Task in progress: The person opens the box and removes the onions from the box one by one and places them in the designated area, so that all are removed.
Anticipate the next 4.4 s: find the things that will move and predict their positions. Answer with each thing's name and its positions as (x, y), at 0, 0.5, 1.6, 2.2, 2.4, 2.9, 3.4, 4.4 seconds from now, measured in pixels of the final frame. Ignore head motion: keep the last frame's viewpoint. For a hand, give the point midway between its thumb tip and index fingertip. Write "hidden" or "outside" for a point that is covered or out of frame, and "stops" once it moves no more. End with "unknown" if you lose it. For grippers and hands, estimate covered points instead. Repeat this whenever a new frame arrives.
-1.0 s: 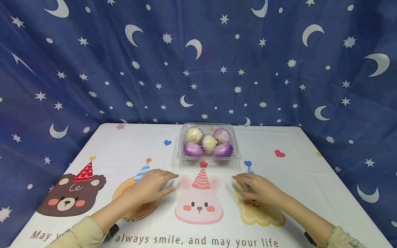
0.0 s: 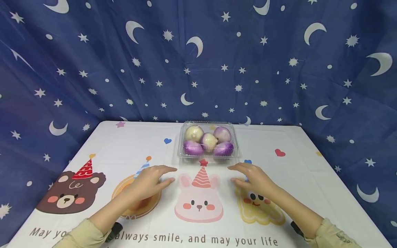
left hand: (175, 174) (175, 164) (174, 147) (174, 146) (174, 147) (177, 151) stops
right hand: (229, 174) (214, 169) (193, 153) (184, 150) (181, 151) (179, 154) (179, 156) (181, 152)

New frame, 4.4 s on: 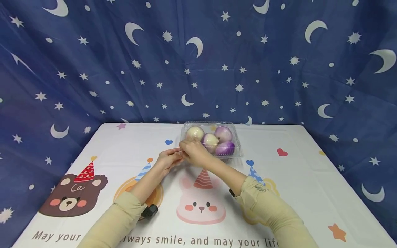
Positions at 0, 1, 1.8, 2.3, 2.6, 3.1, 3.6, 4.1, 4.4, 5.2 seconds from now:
left hand: (180, 153) (180, 153) (180, 153) (180, 152) (180, 152) (178, 154) (202, 163) (220, 160) (225, 155) (225, 158)
right hand: (182, 153) (199, 155) (230, 157) (239, 156) (238, 156) (237, 157) (239, 157) (239, 155) (239, 153) (242, 148)

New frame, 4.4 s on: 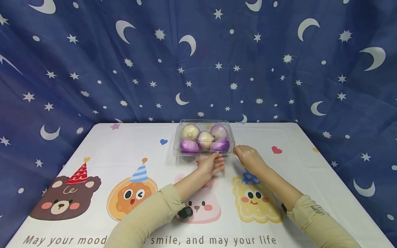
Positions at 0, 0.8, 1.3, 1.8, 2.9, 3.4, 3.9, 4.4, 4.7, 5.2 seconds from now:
left hand: (220, 154) (220, 157) (219, 158) (214, 162) (175, 151) (179, 148) (181, 144) (184, 142) stops
right hand: (234, 152) (236, 146) (237, 141) (238, 137) (238, 134) (238, 131) (237, 129) (236, 127) (237, 125) (237, 123)

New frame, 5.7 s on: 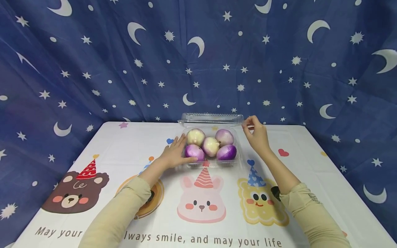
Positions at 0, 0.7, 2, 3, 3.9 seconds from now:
clear plastic clamshell box: (211, 141) (211, 145) (212, 147) (213, 148) (215, 152)
left hand: (191, 147) (191, 152) (191, 159) (193, 160) unknown
right hand: (244, 124) (242, 126) (243, 119) (237, 125) (236, 132)

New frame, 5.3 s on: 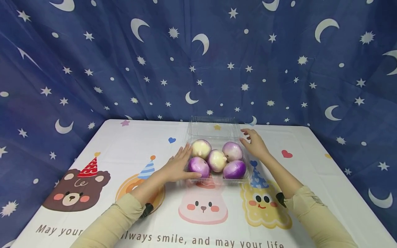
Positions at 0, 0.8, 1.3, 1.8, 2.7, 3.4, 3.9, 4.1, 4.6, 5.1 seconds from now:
dark purple onion: (234, 170) (234, 170) (234, 170) (235, 170) (236, 170) (236, 168) (236, 163) (235, 159) (240, 153) (251, 147)
right hand: (240, 135) (237, 145) (234, 159) (235, 167) (233, 170) (234, 164) (237, 158) (236, 156) (242, 147) (253, 140)

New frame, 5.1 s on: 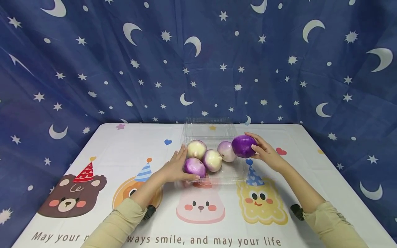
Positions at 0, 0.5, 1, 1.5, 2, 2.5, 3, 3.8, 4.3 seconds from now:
dark purple onion: (244, 146) (252, 139) stops
right hand: (246, 139) (254, 131) (252, 130) (251, 131) (255, 131) (248, 138) (247, 135) (252, 133) (246, 134)

